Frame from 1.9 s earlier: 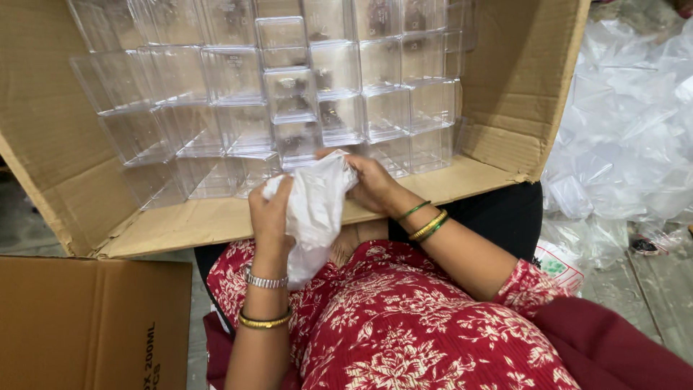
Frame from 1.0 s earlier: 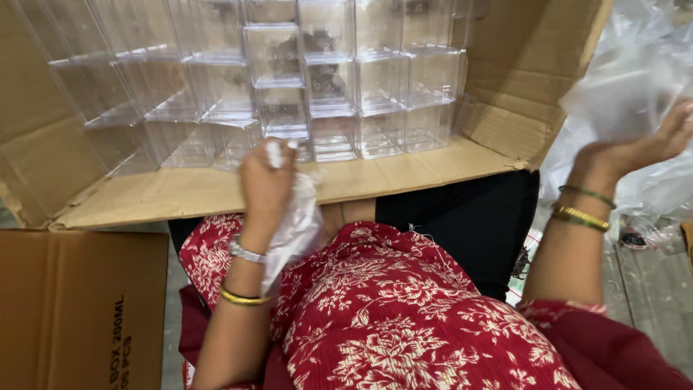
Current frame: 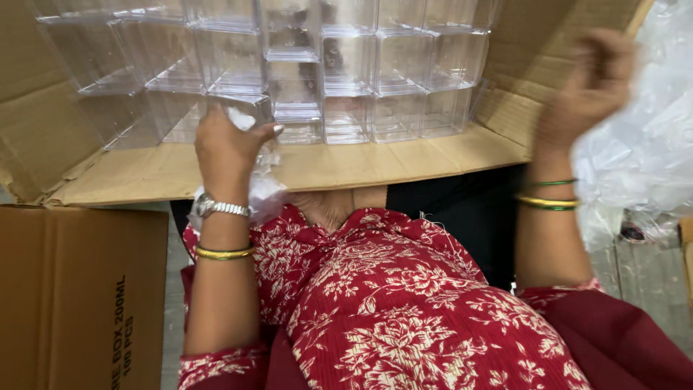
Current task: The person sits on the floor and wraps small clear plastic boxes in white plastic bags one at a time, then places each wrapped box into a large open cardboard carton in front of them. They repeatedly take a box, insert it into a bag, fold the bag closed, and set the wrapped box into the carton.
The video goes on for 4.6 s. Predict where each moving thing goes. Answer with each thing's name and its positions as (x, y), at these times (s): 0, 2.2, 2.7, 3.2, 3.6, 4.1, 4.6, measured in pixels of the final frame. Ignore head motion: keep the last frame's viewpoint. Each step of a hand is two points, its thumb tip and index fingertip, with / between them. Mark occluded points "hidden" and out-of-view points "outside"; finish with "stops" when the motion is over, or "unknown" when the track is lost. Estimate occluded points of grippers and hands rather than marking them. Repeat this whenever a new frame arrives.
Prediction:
bundle of white plastic bags: (260, 184) (272, 191) (280, 176) (369, 201) (369, 219) (360, 218) (341, 177)
thin white plastic bag: hidden hidden hidden hidden hidden (383, 189) (384, 139)
bunch of clear plastic boxes: hidden (240, 44) (345, 75) (381, 104) (381, 104) (381, 104) hidden
left hand: (270, 128)/(228, 118) (251, 95)/(230, 77) (293, 109)/(273, 77) (372, 148)/(356, 102) (371, 167)/(361, 158) (366, 156)/(370, 159) (346, 78)/(342, 88)

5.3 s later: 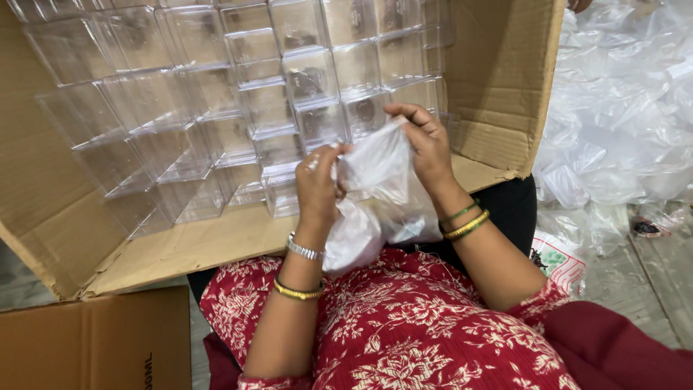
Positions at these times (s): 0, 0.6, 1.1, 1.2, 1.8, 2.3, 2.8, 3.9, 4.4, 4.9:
bundle of white plastic bags: (349, 233) (345, 253) (355, 255) (360, 244) (373, 233) (363, 239) (353, 255) (338, 246) (319, 246) (330, 255)
thin white plastic bag: (388, 182) (385, 231) (417, 235) (489, 183) (574, 147) hidden hidden hidden hidden hidden
small clear plastic box: (384, 179) (385, 231) (417, 239) (487, 190) (574, 144) hidden hidden hidden hidden hidden
thin white plastic bag: hidden hidden hidden hidden hidden hidden (368, 218) (362, 178) (341, 191) (360, 219)
small clear plastic box: hidden hidden hidden hidden (336, 169) (336, 169) (336, 169) (345, 176) (341, 191) (360, 219)
left hand: (337, 146)/(346, 150) (347, 168)/(345, 170) (366, 178)/(359, 177) (370, 180)/(356, 169) (382, 196)/(372, 175) (373, 195)/(367, 186) (359, 200)/(355, 198) (323, 178)/(315, 173) (315, 174)/(314, 169) (339, 180)/(344, 186)
right hand: (401, 122)/(387, 106) (396, 173)/(378, 173) (452, 187)/(444, 182) (542, 150)/(522, 152) (568, 148)/(579, 147) (538, 121)/(547, 125) (388, 197)/(391, 191) (374, 153)/(362, 128) (375, 163)/(365, 151) (393, 185)/(372, 187)

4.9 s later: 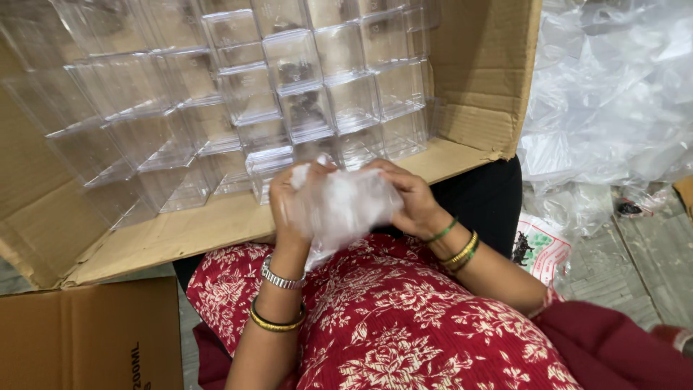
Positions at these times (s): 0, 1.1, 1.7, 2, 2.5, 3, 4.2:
bundle of white plastic bags: (316, 241) (333, 212) (330, 217) (308, 251) (311, 263) (274, 225) (307, 240)
thin white plastic bag: (346, 204) (567, 88) hidden hidden hidden hidden hidden
small clear plastic box: (346, 204) (567, 88) hidden hidden hidden hidden hidden
thin white plastic bag: hidden hidden hidden hidden (329, 233) (301, 183) (360, 249)
small clear plastic box: (270, 168) (270, 168) (270, 168) (270, 168) (270, 168) (270, 168) (364, 244)
left hand: (324, 164)/(330, 171) (322, 169)/(322, 147) (335, 185)/(318, 168) (297, 213)/(284, 200) (288, 204)/(289, 205) (265, 172)/(265, 177) (315, 177)/(315, 182)
right hand: (380, 169)/(359, 172) (548, 102)/(588, 72) (391, 173)/(391, 164) (333, 223)/(333, 219) (335, 205)/(328, 207) (311, 147)/(313, 133) (355, 193)/(343, 177)

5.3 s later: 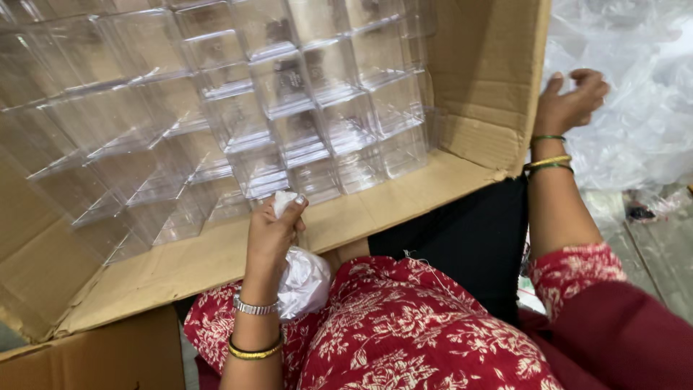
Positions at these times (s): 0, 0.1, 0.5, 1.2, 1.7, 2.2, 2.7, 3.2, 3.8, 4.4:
bundle of white plastic bags: (301, 273) (292, 270) (251, 195) (261, 239) (317, 230) (331, 237) (340, 258) (330, 267) (324, 278) (328, 245)
thin white plastic bag: hidden hidden hidden hidden hidden hidden hidden (357, 238) (360, 237) (359, 215)
bunch of clear plastic boxes: hidden hidden (283, 95) (304, 162) (307, 179) (307, 179) (307, 179) (307, 179) (307, 179) hidden
left hand: (300, 201)/(304, 206) (281, 199)/(285, 199) (235, 119)/(212, 115) (286, 196)/(267, 187) (284, 203)/(299, 169) (318, 207)/(304, 188) (336, 217)/(320, 206) (323, 212)/(318, 207) (316, 203)/(322, 206) (317, 182)/(304, 168)
right hand: (558, 77)/(578, 73) (591, 49)/(627, 37) (316, 76)/(317, 44) (344, 157)/(341, 130) (339, 233)/(338, 215) (353, 216)/(345, 204) (360, 214)/(356, 207) (373, 202)/(366, 195) (409, 168)/(402, 182) (358, 167)/(344, 150)

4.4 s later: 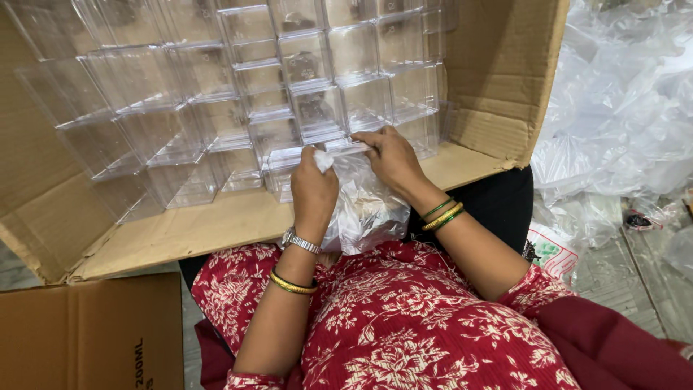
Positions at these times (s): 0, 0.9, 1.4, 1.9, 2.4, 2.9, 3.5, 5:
bundle of white plastic bags: (334, 227) (327, 239) (348, 226) (346, 216) (350, 209) (346, 216) (325, 235) (287, 232)
thin white plastic bag: (366, 200) (368, 206) (440, 222) (610, 109) hidden hidden hidden hidden
small clear plastic box: (346, 157) (368, 197) (443, 218) (610, 109) hidden hidden hidden hidden
thin white plastic bag: hidden hidden hidden hidden hidden hidden (351, 212) (274, 155)
left hand: (328, 165)/(317, 151) (327, 155)/(328, 161) (358, 164)/(356, 167) (334, 156)/(346, 152) (351, 175)/(344, 162) (352, 179)/(348, 172) (331, 195)/(328, 187) (280, 161)/(267, 146)
right hand: (369, 154)/(356, 137) (387, 151)/(367, 159) (444, 182)/(431, 189) (614, 107)/(630, 93) (614, 92)/(640, 74) (362, 194)/(358, 185) (372, 193)/(366, 182) (328, 150)/(328, 139)

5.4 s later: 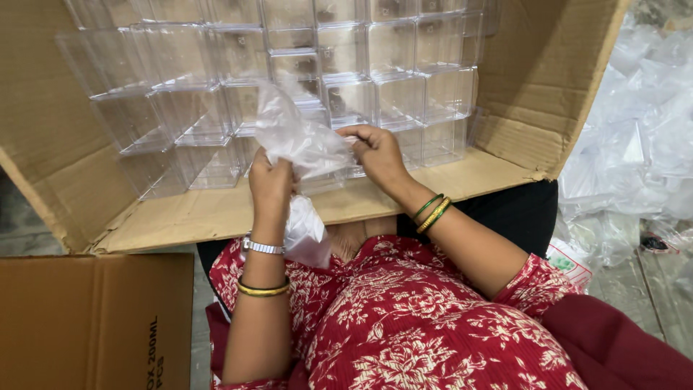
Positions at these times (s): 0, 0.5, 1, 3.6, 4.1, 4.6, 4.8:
bundle of white plastic bags: (303, 227) (312, 232) (320, 221) (300, 93) (306, 92) (296, 152) (320, 229)
thin white plastic bag: (301, 139) (329, 174) (508, 157) hidden hidden hidden hidden
small clear plastic box: (319, 154) (334, 180) (511, 157) hidden hidden hidden hidden
bunch of clear plastic boxes: hidden hidden hidden (366, 23) (383, 32) (381, 94) (371, 148)
left hand: (290, 153)/(291, 150) (301, 157)/(305, 158) (334, 164)/(328, 158) (307, 21)/(289, 4) (308, 14)/(294, 12) (299, 92)/(285, 102) (331, 163)/(321, 169)
right hand: (353, 149)/(339, 137) (362, 151)/(342, 146) (541, 145)/(535, 150) unknown

